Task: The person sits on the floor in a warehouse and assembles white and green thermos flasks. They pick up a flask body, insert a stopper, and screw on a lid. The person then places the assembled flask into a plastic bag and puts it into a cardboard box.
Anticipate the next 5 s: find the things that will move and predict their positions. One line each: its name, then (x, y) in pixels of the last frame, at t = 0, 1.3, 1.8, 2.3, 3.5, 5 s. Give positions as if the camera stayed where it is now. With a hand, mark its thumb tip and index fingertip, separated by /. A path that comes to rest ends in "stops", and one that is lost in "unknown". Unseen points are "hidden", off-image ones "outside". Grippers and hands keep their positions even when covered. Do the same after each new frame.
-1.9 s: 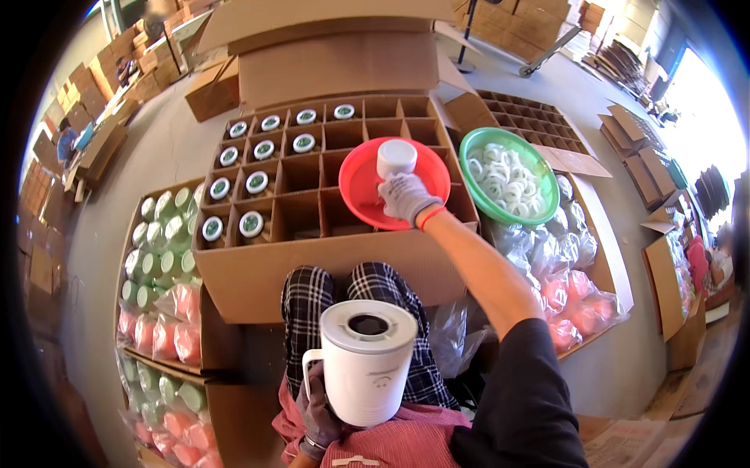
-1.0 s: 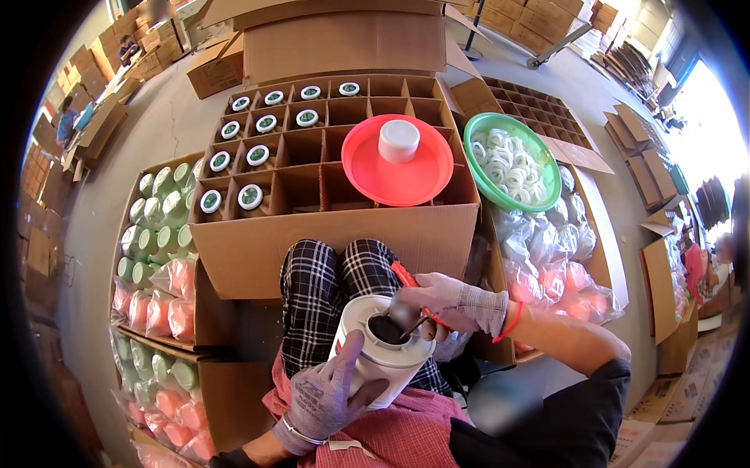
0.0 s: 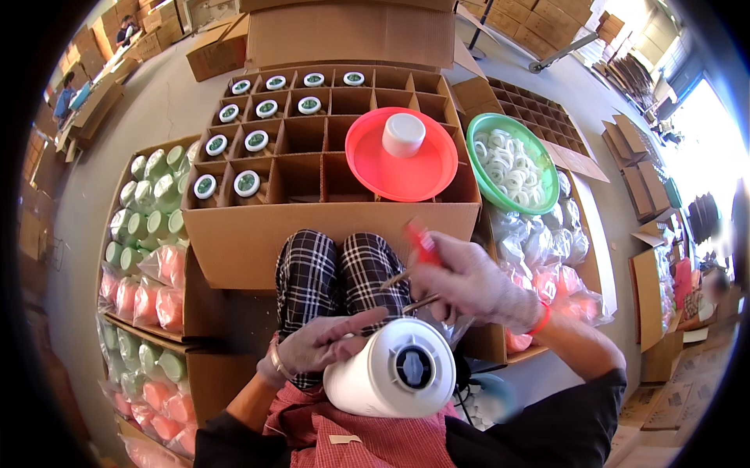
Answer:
white thermos flask with handle: (387, 372) (367, 348) (379, 388) (396, 353) (221, 248) (351, 283)
red two-pronged wrench: (422, 255) hidden (414, 178) stops
left hand: (357, 359)/(377, 313) (319, 347)/(314, 324) (356, 354)/(359, 351) (377, 359)/(383, 338) (232, 289)/(230, 264) (366, 346)/(386, 329)
right hand: (413, 273)/(415, 275) (399, 200)/(390, 174) (438, 392)/(430, 344) (461, 310)/(446, 283) (496, 273)/(499, 258) (434, 349)/(506, 315)

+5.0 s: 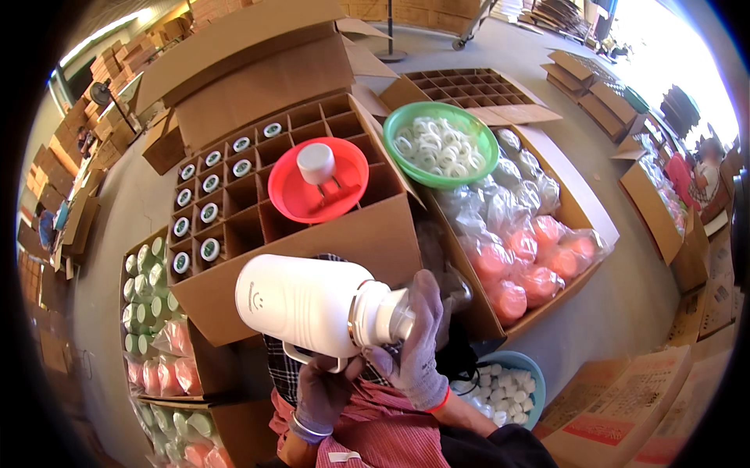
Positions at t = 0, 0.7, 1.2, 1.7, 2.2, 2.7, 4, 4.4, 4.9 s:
white thermos flask with handle: (311, 304) (228, 267) (229, 261) (292, 320) (334, 376) (326, 349) (350, 360) stops
white cup lid: (315, 163) (315, 163) (278, 204) (302, 225) (298, 320) (291, 319) (323, 308) stops
small white stopper: (402, 317) (277, 244) hidden hidden hidden hidden hidden hidden hidden
clear plastic bag: hidden hidden hidden hidden (538, 181) (545, 191) (472, 104) (368, 99) (310, 227)
left hand: (325, 353)/(341, 334) (243, 304)/(249, 286) (246, 293)/(253, 278) (259, 307)/(242, 288) (222, 334)/(219, 316) (298, 306)/(296, 286) (317, 252)/(318, 225) (365, 189)/(349, 159) (269, 259)/(291, 248)
right hand: (364, 338)/(417, 286) (277, 219)/(271, 183) (277, 235)/(274, 170) (299, 205)/(280, 215) (436, 241)/(429, 237) (543, 206)/(542, 208) (498, 84)/(456, 75) (370, 16)/(357, 23) (388, 237)/(396, 206)

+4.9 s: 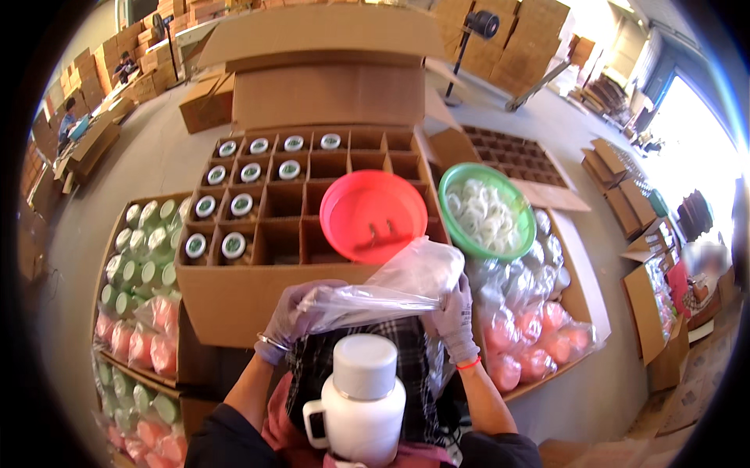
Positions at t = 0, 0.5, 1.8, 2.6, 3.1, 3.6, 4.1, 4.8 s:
white thermos flask with handle: (363, 421) (344, 422) (576, 313) (568, 310) stops
white cup lid: (364, 365) (343, 360) hidden hidden hidden hidden hidden hidden
clear plastic bag: (393, 290) (343, 397) (578, 311) (570, 306) stops
white thermos flask with handle: (557, 287) (557, 287) (557, 287) (565, 268) (572, 251) (332, 302) (336, 388) (344, 379)
white cup lid: (561, 277) (561, 277) (561, 277) (585, 284) (606, 290) (400, 389) (395, 193) (346, 200)
white flask base with black center plug: hidden hidden hidden hidden hidden (295, 233) (338, 363) (314, 319)
left hand: (316, 294)/(335, 285) outside/(318, 441) (433, 324)/(437, 316) (437, 330)/(443, 323) (443, 324)/(453, 291) (263, 262)/(294, 249) (297, 335)/(321, 356) (301, 329)/(318, 313)
right hand: (427, 296)/(442, 269) (400, 459)/(391, 451) (560, 329)/(560, 335) (549, 286)/(570, 277) (606, 290)/(611, 284) (414, 403)/(403, 416) (385, 228)/(393, 195) (329, 313)/(329, 294)

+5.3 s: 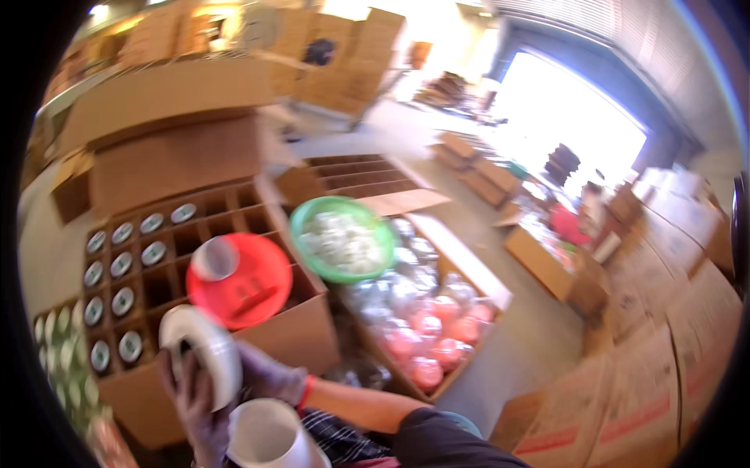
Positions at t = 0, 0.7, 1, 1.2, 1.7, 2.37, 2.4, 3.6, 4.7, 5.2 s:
white thermos flask with handle: (272, 440) (264, 441) (272, 440) (272, 440) (272, 440) (273, 439) (273, 447) (202, 437) (284, 457) (284, 457)
white flask base with black center plug: (200, 356) (256, 284) (256, 284) (256, 284) (256, 284) (256, 284) (256, 284) (256, 284) (227, 332) (212, 363)
silver glass flask liner: (131, 347) (131, 347) (139, 347) (105, 327) (197, 368) hidden hidden hidden (273, 442) (273, 442)
left hand: (218, 396)/(200, 368) (236, 387)/(237, 370) (149, 396)/(150, 382) (126, 383)/(138, 368) (150, 367)/(154, 344) (229, 457)/(221, 430) (230, 459)/(221, 432) (187, 430)/(179, 399) (256, 375)/(228, 329) (177, 380)/(207, 355)
right hand: (209, 341)/(186, 347) (174, 321)/(164, 302) (142, 359)/(125, 343) (123, 347)/(107, 314) (258, 426)/(222, 372) outside/(303, 440) outside/(301, 446) (277, 458)/(262, 414) (233, 346)/(227, 310) (233, 391)/(208, 342)

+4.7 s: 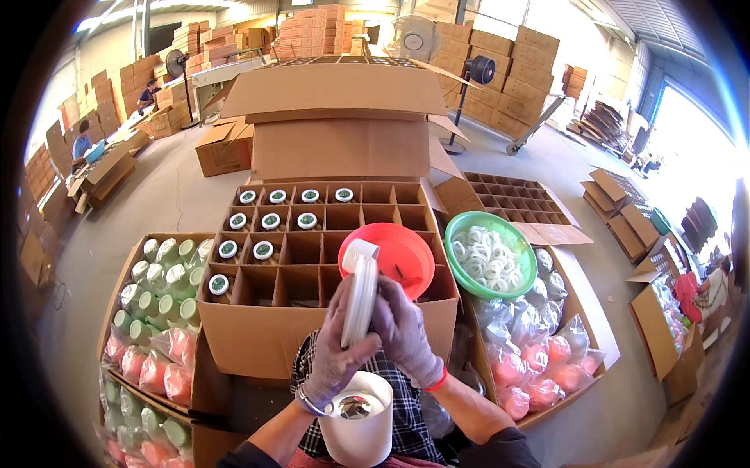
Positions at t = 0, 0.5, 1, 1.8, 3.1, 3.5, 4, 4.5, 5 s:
white thermos flask with handle: (356, 424) (356, 424) (356, 424) (357, 431) (386, 449) (372, 450) stops
white flask base with black center plug: (360, 302) (334, 324) (350, 321) (355, 399) (442, 437) (418, 435) (431, 442) (433, 445) (421, 441)
left hand: (376, 342)/(365, 298) (296, 325)/(332, 315) (347, 355)/(342, 307) (356, 428)/(367, 395) (361, 429)/(364, 425) (348, 435)/(359, 422) (353, 433)/(363, 426) (351, 436)/(361, 429) (354, 427)/(361, 425)
right hand: (363, 313)/(370, 281) (342, 352)/(343, 303) (357, 322)/(351, 311) (349, 386)/(336, 372) (434, 420)/(424, 399) (409, 435)/(399, 400) (422, 466)/(417, 405) (430, 465)/(418, 415) (409, 467)/(407, 408)

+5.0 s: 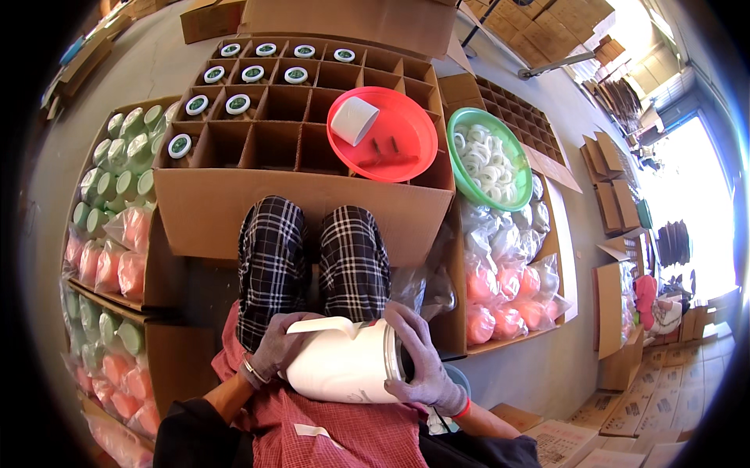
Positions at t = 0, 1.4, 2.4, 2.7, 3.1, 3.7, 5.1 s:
red two-pronged wrench: (388, 158) (388, 158) (388, 158) (388, 158) (382, 160) (351, 243) (382, 144)
white thermos flask with handle: (340, 363) (369, 289) (352, 297) (331, 264) (250, 227) (260, 259) (266, 252)
white flask base with black center plug: (396, 355) (445, 299) (415, 264) (396, 253) (271, 190) (300, 254) (295, 196)
left hand: (319, 327)/(326, 324) (370, 314)/(371, 286) (317, 247)/(331, 248) (271, 233)/(291, 220) (190, 202)/(207, 211) (247, 200)/(259, 218) (203, 238)/(196, 186)
right hand: (381, 388)/(387, 313) (427, 247)/(405, 240) (433, 293)/(417, 220) (389, 277)/(373, 197) (385, 164)/(387, 152) (354, 269)/(345, 262) (381, 153)/(387, 141)

